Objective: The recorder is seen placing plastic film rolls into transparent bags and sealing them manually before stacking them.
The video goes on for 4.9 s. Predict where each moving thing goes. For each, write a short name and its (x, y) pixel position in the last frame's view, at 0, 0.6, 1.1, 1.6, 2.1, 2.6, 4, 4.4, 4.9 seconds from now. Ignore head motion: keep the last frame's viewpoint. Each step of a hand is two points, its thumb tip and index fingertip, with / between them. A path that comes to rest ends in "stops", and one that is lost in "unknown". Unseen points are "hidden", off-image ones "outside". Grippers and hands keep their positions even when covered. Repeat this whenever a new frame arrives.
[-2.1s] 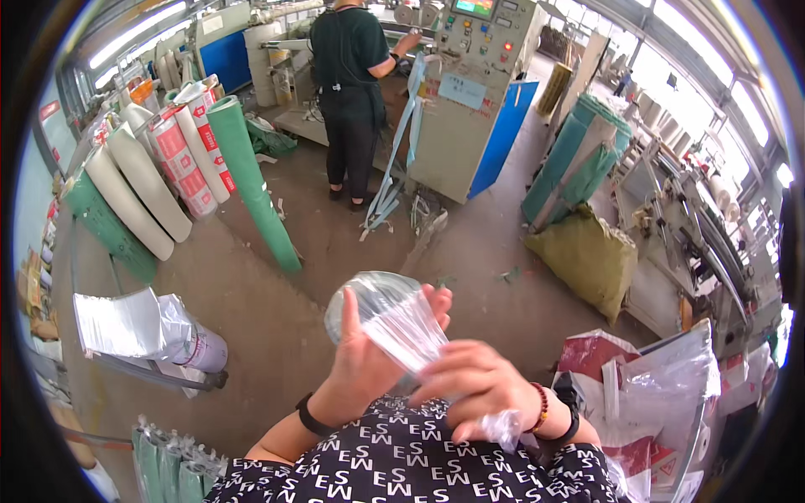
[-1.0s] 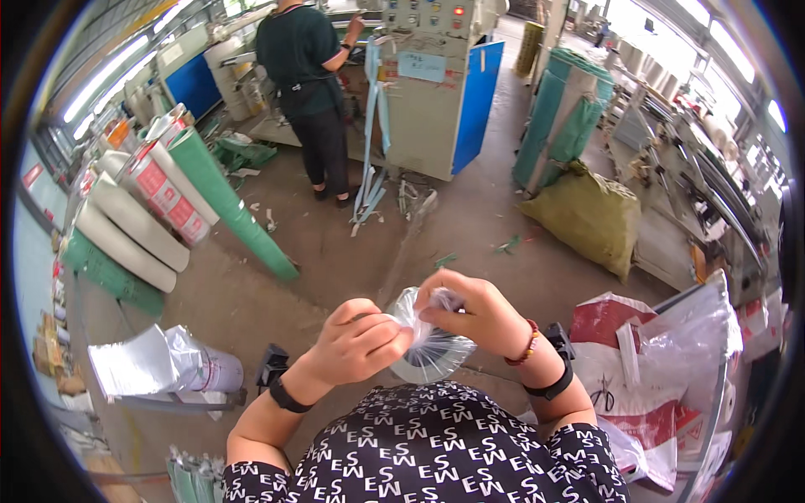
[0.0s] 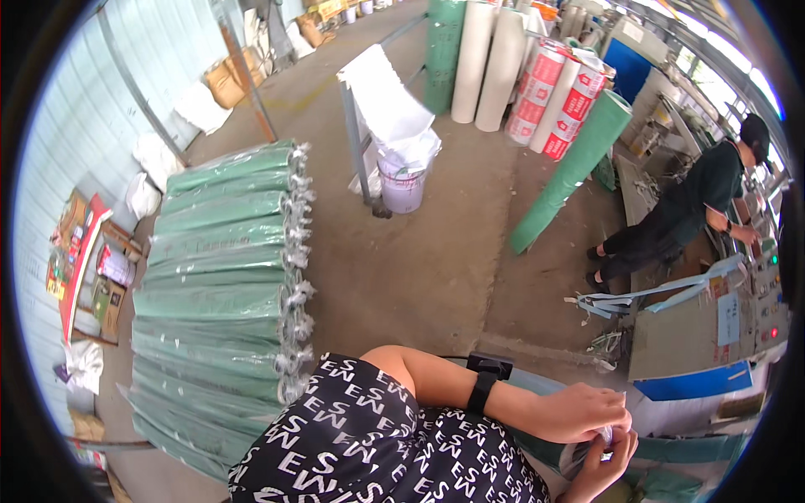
green film roll in clear bag: (553, 425) (612, 450) (637, 456) (604, 373) (562, 303) (519, 327) (211, 381) (214, 375) (215, 366)
left hand: (599, 432)/(625, 426) (597, 419)/(615, 413) (601, 434)/(621, 433) (576, 414)/(585, 411) (588, 378)/(604, 365) (458, 360)/(474, 373) (212, 391)/(211, 393) (258, 393)/(236, 382) (316, 399)/(316, 401)
right hand: (604, 433)/(619, 423) (582, 454)/(603, 422) (626, 446)/(630, 436) (555, 429)/(576, 424) (543, 431)/(582, 415) (578, 357)/(599, 340) (306, 394)/(306, 391) (285, 401)/(297, 405) (443, 363)/(444, 362)

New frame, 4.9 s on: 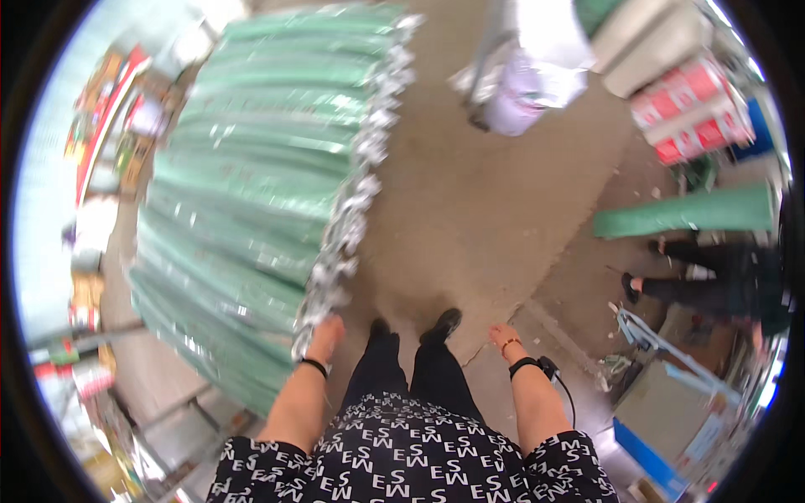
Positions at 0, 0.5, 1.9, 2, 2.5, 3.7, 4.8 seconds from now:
clear plastic bag: hidden hidden (649, 72) (658, 81) (714, 226) (691, 257) (547, 397)
left hand: (337, 327)/(337, 328) (529, 157)/(522, 153) (660, 35)/(661, 44) (666, 41)/(667, 49) (730, 213)/(726, 221) (692, 277)/(686, 282) (746, 223)/(756, 228)
right hand: (487, 330)/(487, 327) (534, 359)/(532, 361) (658, 140)/(635, 127) (667, 141)/(644, 124) (710, 310)/(703, 276) (684, 286)/(681, 284) outside

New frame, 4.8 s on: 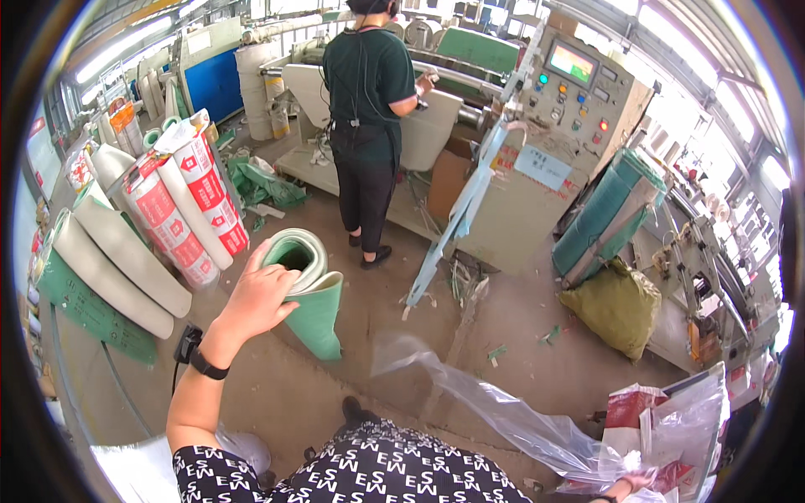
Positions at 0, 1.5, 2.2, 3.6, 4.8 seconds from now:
green film roll: (308, 292) (456, 418) (284, 445) (492, 411) (507, 429)
clear plastic bag: (516, 421) (476, 412) (301, 392) (528, 474) (573, 436)
left hand: (295, 305)/(296, 278) (436, 459)/(435, 451) (362, 436)/(356, 431) (499, 439)/(491, 447) (555, 489)/(529, 436)
right hand: (653, 462)/(653, 457) (510, 461)/(502, 455) (394, 427)/(392, 427) (557, 396)/(543, 396) (592, 447)/(596, 396)

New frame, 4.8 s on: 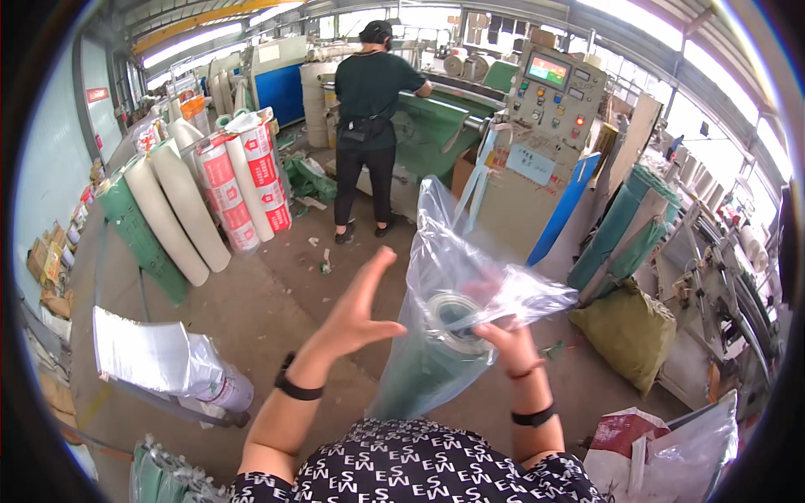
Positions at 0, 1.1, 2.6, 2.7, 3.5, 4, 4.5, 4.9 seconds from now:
green film roll: (434, 352) (412, 360) (427, 383) (434, 382) (428, 393) (418, 385) (433, 399) (419, 401)
clear plastic bag: (453, 308) (439, 302) (427, 369) (430, 368) (424, 372) (415, 364) (427, 382) (418, 388)
left hand: (406, 332)/(386, 254) (315, 350)/(375, 336) (408, 357)/(415, 351) (413, 361)/(418, 356) (414, 363)/(426, 331) (409, 357)/(410, 336) (415, 370)/(419, 350) (404, 359)/(399, 348)
right hand: (473, 329)/(483, 278) (423, 295)/(409, 322) (444, 349)/(431, 343) (424, 338)/(418, 323) (428, 364)/(429, 349) (423, 355)/(425, 337) (434, 366)/(434, 350) (426, 386)/(414, 367)

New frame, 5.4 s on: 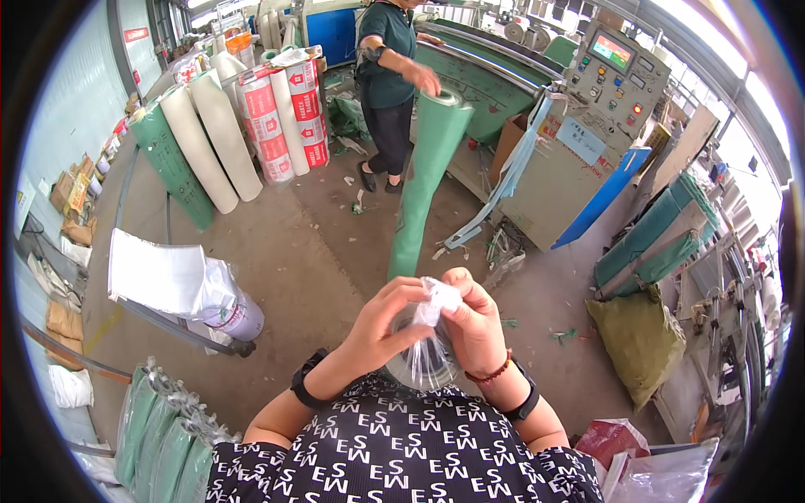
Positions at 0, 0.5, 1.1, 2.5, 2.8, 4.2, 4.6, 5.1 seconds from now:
green film roll: (421, 358) (409, 350) (326, 313) (311, 491) outside hidden hidden hidden
clear plastic bag: (425, 337) (416, 342) (332, 303) (311, 491) outside hidden hidden hidden
left hand: (431, 322)/(429, 299) (409, 335)/(414, 323) (302, 305)/(333, 262) outside/(299, 489) outside (317, 447)/(320, 447) (211, 313)/(206, 315) (208, 289)/(206, 291)
right hand: (438, 311)/(438, 302) (419, 351)/(432, 336) (346, 310)/(380, 306) (473, 351)/(467, 348) (407, 485)/(413, 483) (373, 392)/(374, 391) (431, 385)/(432, 383) (280, 370)/(285, 373)

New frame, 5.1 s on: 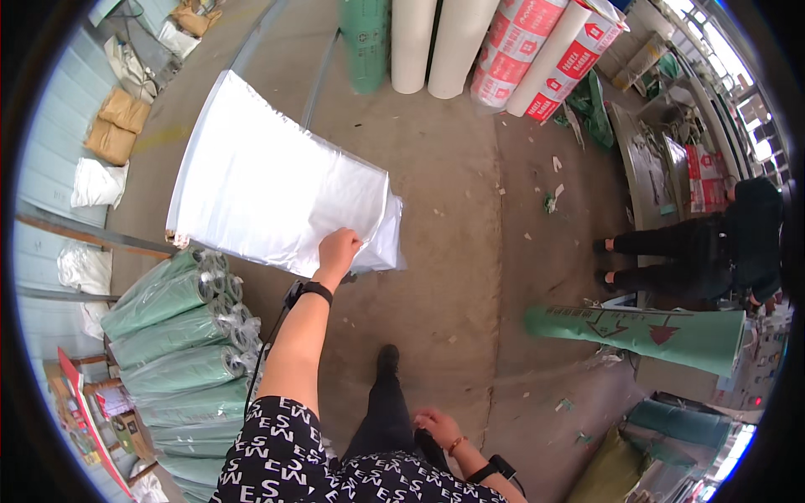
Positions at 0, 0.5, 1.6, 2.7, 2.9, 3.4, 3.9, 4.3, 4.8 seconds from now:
green film roll: (639, 333) (639, 333) (639, 333) (663, 324) (649, 364) (593, 484) (588, 465) (566, 432) (436, 404)
clear plastic bag: (289, 189) (332, 250) (569, 475) (584, 453) (634, 467) (669, 484) (644, 499) (607, 456) (465, 399)
left hand: (361, 244)/(355, 243) (381, 317)/(386, 324) (604, 466)/(601, 462) (701, 377)/(716, 366) (676, 437)/(686, 431) outside (637, 498)/(634, 496) (583, 479)/(588, 471) (525, 404)/(521, 398)
right hand: (418, 418)/(416, 413) (449, 376)/(421, 378) (612, 456)/(605, 454) outside (670, 481)/(676, 476) outside/(659, 494) outside (602, 481)/(602, 478) (540, 412)/(539, 407)

